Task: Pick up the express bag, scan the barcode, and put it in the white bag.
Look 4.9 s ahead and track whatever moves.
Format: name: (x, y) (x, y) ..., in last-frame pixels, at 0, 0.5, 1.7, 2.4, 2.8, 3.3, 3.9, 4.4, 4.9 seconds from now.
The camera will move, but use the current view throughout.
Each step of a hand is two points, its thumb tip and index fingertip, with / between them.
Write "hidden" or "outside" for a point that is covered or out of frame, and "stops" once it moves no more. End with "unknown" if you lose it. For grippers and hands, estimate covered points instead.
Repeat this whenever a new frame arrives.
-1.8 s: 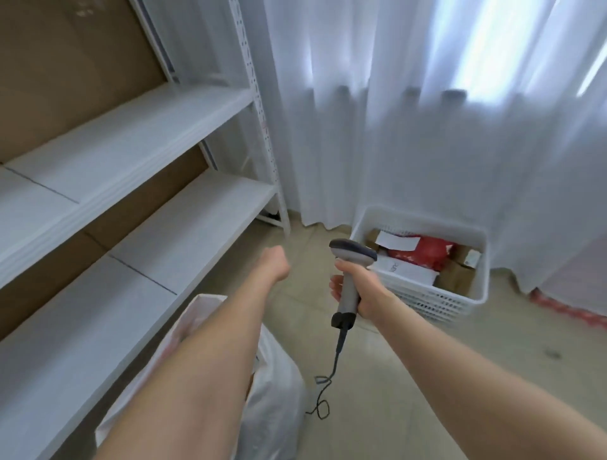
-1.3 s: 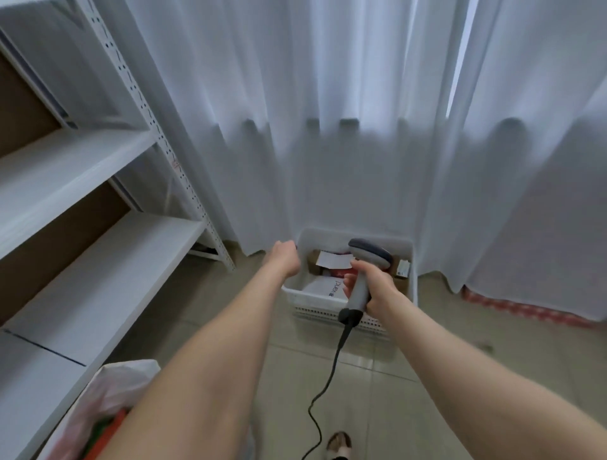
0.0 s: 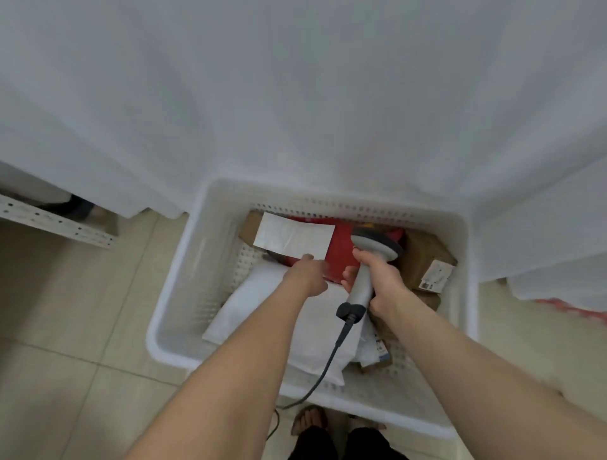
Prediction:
left hand: (319, 283)/(328, 266) (322, 265)/(319, 261) unknown

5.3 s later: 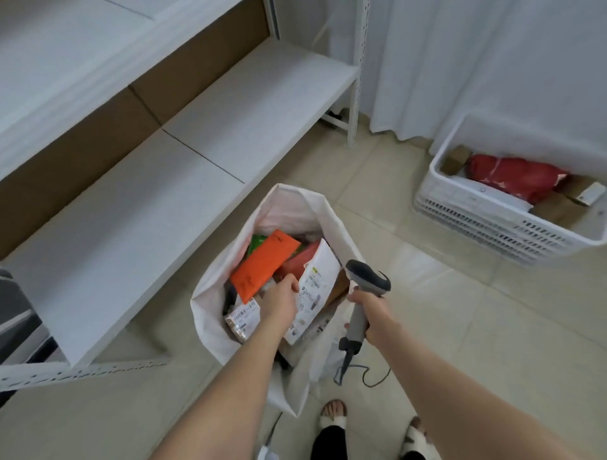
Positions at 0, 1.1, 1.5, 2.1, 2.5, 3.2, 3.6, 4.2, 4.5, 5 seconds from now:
gray corded barcode scanner: (361, 303) (545, 275) outside outside outside (561, 189) (532, 207) (565, 154) outside outside
large white Vancl mailer bag: (493, 193) (493, 193) (493, 193) (493, 193) (493, 193) (493, 193) (493, 193) (525, 162) (583, 121) outside
left hand: (282, 297)/(298, 291) (441, 233)/(446, 225) outside outside outside (523, 181)/(518, 182) (498, 200)/(494, 202) (510, 156)/(509, 156) (569, 114)/(562, 110) outside
right hand: (345, 301)/(351, 297) (515, 274)/(521, 261) outside outside outside (551, 187)/(550, 190) (524, 206)/(524, 206) (555, 154)/(554, 151) outside outside

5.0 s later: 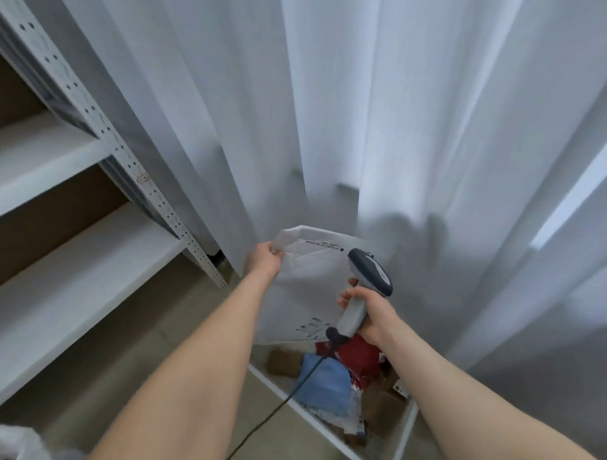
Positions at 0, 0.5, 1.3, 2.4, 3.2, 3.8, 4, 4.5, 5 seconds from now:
gray corded barcode scanner: (360, 296) (328, 327) (327, 344) (309, 358) (321, 354) (343, 334) (341, 328) (332, 345) (330, 344)
large white Vancl mailer bag: (308, 285) (284, 278) (251, 301) (258, 262) (259, 254) (236, 256) (242, 261) (214, 272) (218, 262)
left hand: (280, 250)/(281, 248) (238, 248)/(239, 246) (185, 272)/(191, 273) (190, 227)/(212, 232) (252, 304)/(247, 284) (212, 297)/(207, 289) (212, 300)/(208, 290) (170, 286)/(162, 287) (143, 248)/(193, 265)
right hand: (344, 294)/(346, 283) (312, 316)/(314, 312) (311, 322)/(309, 333) (279, 345)/(298, 338) (294, 349)/(300, 346) (317, 312)/(316, 315) (316, 305)/(315, 308) (305, 323)/(316, 331) (297, 324)/(324, 323)

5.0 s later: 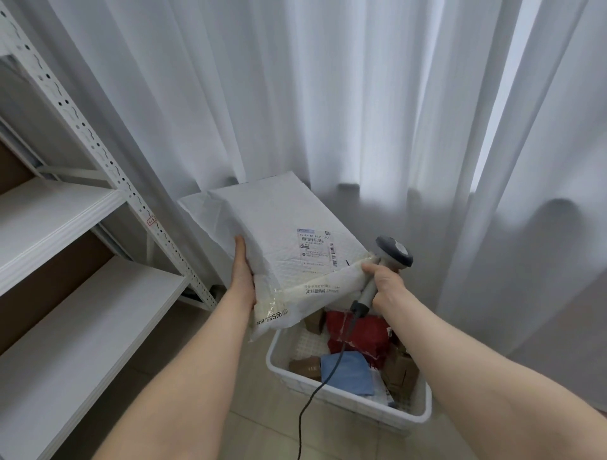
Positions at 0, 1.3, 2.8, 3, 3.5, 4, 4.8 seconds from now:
gray corded barcode scanner: (378, 273) (356, 273) (347, 268) (345, 268) (338, 269) (328, 272) (313, 292)
large white Vancl mailer bag: (281, 245) (284, 234) (276, 239) (274, 239) (268, 240) (264, 241) (247, 262)
left hand: (244, 232)/(271, 244) (288, 262)/(281, 261) (279, 263)/(272, 263) (278, 265)/(272, 263) (274, 264)/(268, 265) (269, 266)/(263, 268) (247, 287)/(242, 284)
right hand: (355, 264)/(368, 265) (338, 269)/(339, 267) (329, 266)/(330, 263) (328, 267)/(328, 264) (321, 268)/(321, 264) (310, 269)/(311, 269) (296, 289)/(297, 287)

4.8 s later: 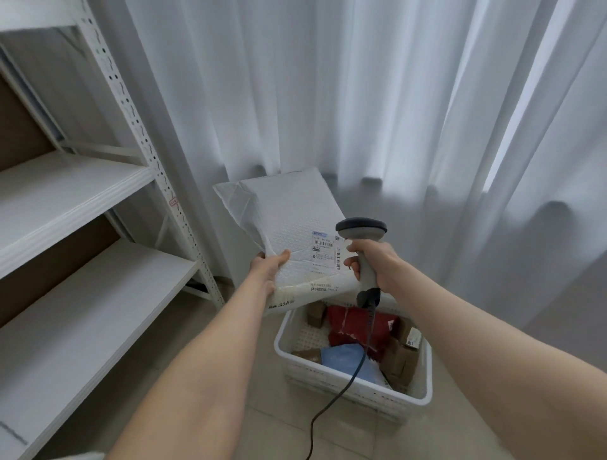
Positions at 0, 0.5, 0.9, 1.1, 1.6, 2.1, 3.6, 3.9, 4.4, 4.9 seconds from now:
gray corded barcode scanner: (364, 256) (301, 361) outside outside outside outside outside outside outside outside
large white Vancl mailer bag: (292, 234) (193, 328) (23, 453) outside outside outside outside outside outside outside
large white woven sack: (81, 456) (81, 456) (81, 456) (81, 456) (81, 456) (81, 456) outside outside outside outside
left hand: (293, 255)/(284, 255) (186, 378)/(165, 355) outside outside outside outside outside outside outside outside
right hand: (349, 253)/(348, 252) (277, 363)/(282, 353) outside outside outside outside outside outside outside outside

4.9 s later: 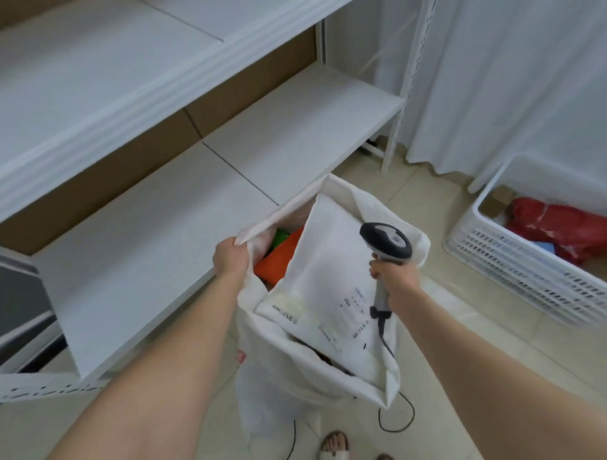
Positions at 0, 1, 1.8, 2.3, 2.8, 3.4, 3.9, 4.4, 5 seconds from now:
gray corded barcode scanner: (384, 266) (405, 344) (452, 311) (367, 283) (375, 275) (331, 270) (341, 293) (362, 311) (381, 300)
large white Vancl mailer bag: (330, 285) (330, 285) (330, 285) (330, 285) (330, 285) (330, 285) (282, 277) (323, 298) (309, 287)
large white woven sack: (321, 304) (328, 327) (346, 290) (322, 288) (317, 283) (285, 280) (299, 289) (324, 307) (307, 302)
left hand: (238, 242)/(239, 254) (302, 323)/(291, 331) (270, 255)/(277, 252) (269, 289)/(235, 279) (240, 281)/(226, 290) (202, 305)/(203, 308) (233, 292)/(230, 282) (310, 313)/(300, 295) (337, 327)/(347, 287)
right hand: (371, 273)/(377, 267) (393, 349)/(396, 344) (433, 315)/(439, 303) (354, 285)/(358, 280) (363, 279)/(364, 273) (321, 279)/(321, 270) (332, 298)/(335, 296) (349, 317)/(353, 313) (370, 299)/(375, 297)

